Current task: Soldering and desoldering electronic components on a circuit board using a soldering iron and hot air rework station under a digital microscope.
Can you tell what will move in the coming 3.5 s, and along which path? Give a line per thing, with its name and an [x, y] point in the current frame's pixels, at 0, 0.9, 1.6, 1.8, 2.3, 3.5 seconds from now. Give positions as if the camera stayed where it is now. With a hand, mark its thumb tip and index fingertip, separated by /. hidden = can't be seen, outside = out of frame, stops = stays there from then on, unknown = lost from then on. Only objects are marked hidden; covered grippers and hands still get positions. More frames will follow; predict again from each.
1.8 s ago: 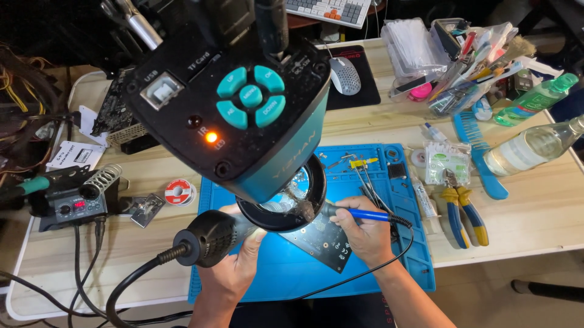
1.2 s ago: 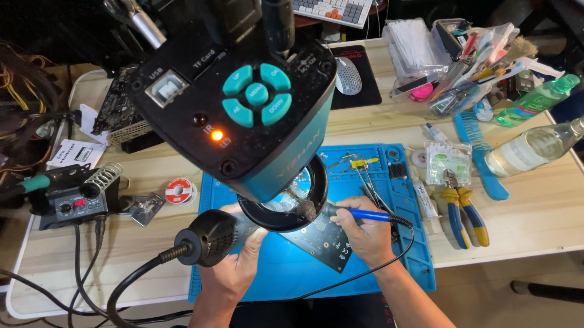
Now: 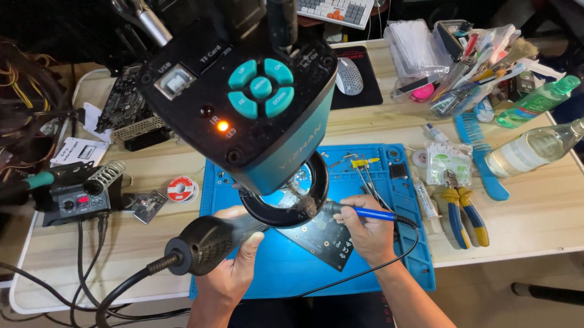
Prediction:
black hot air gun: [217, 238] [215, 244] [217, 242] [218, 241] [219, 239] [141, 295]
left hand: [258, 235]/[246, 211] [257, 240]/[246, 217] [258, 238]/[246, 215] [258, 239]/[244, 216] [259, 237]/[246, 213] [147, 311]/[121, 292]
right hand: [345, 208]/[342, 202] [341, 207]/[338, 205] [344, 206]/[341, 202] [342, 207]/[340, 202] [341, 207]/[338, 205] [355, 211]/[356, 199]

